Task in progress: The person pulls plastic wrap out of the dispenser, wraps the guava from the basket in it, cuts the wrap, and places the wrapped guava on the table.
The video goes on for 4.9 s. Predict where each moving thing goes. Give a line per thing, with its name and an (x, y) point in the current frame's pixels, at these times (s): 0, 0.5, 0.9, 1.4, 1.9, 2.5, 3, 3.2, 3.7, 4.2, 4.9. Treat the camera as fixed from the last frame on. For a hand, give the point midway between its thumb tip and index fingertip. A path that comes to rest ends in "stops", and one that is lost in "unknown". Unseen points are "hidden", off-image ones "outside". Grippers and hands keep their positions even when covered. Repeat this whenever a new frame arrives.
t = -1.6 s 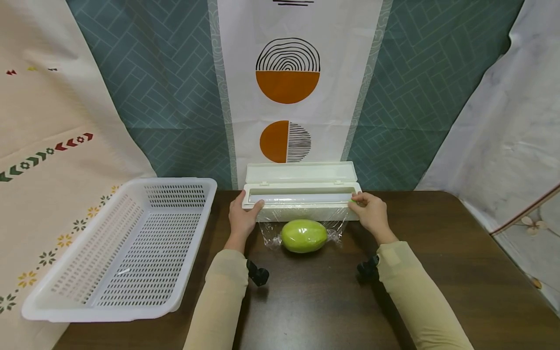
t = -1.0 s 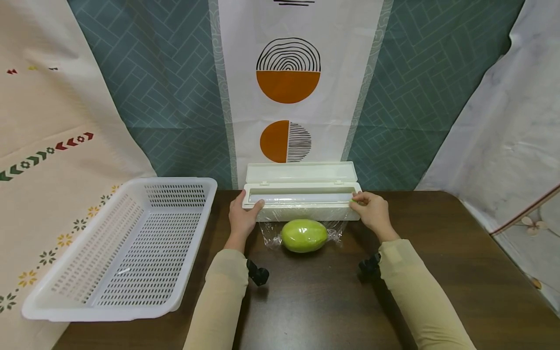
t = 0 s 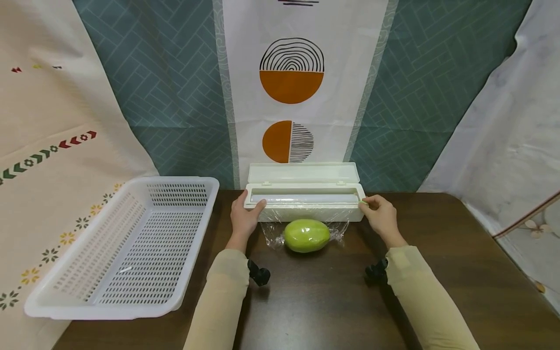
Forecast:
green guava: (306, 235) (306, 235) (306, 235) (306, 235) (306, 235) (306, 235) (306, 235) (306, 235) (306, 235) (307, 247) (308, 256)
sheet of clear plastic wrap: (305, 225) (305, 225) (305, 225) (306, 224) (306, 225) (306, 227) (307, 230) (308, 231) (308, 233) (308, 244) (309, 253)
left hand: (252, 195) (253, 197) (261, 207) (260, 208) (259, 208) (261, 216) (263, 221) (270, 223) (266, 231) (263, 251) (266, 258)
right hand: (360, 202) (362, 201) (351, 207) (350, 208) (352, 211) (354, 215) (355, 221) (355, 224) (354, 229) (355, 246) (353, 253)

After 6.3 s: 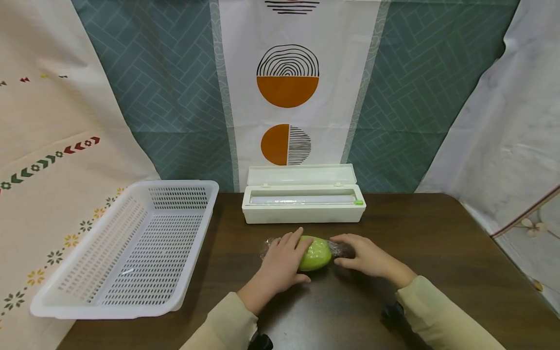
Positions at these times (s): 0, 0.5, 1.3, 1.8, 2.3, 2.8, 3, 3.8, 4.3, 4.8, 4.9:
green guava: (307, 254) (307, 249) (305, 240) stops
sheet of clear plastic wrap: (308, 252) (308, 248) (305, 240) stops
left hand: (310, 259) (309, 252) (310, 240) stops
right hand: (330, 251) (329, 247) (335, 242) (332, 240) (336, 239) (330, 243) (328, 239) (323, 230) (327, 226) (326, 236) (325, 237)

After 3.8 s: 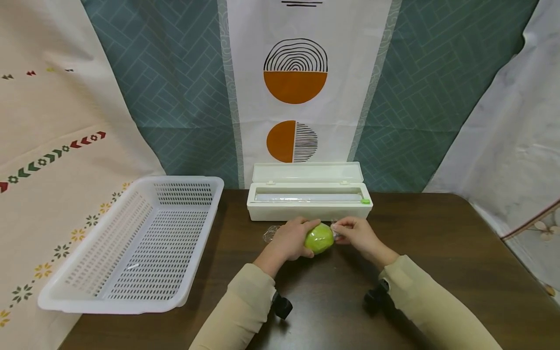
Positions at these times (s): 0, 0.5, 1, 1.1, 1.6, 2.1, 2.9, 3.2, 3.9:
right hand: (329, 229) (334, 225) (332, 236) (331, 236) (331, 236) (333, 240) stops

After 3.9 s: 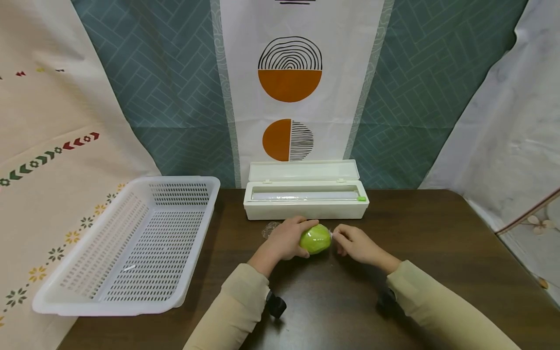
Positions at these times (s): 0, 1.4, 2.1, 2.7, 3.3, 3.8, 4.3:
left hand: (312, 239) (312, 239) (312, 238) (308, 240) (308, 239) (300, 238) (283, 237)
right hand: (331, 238) (328, 236) (329, 238) (330, 237) (314, 238) (304, 239) (306, 237)

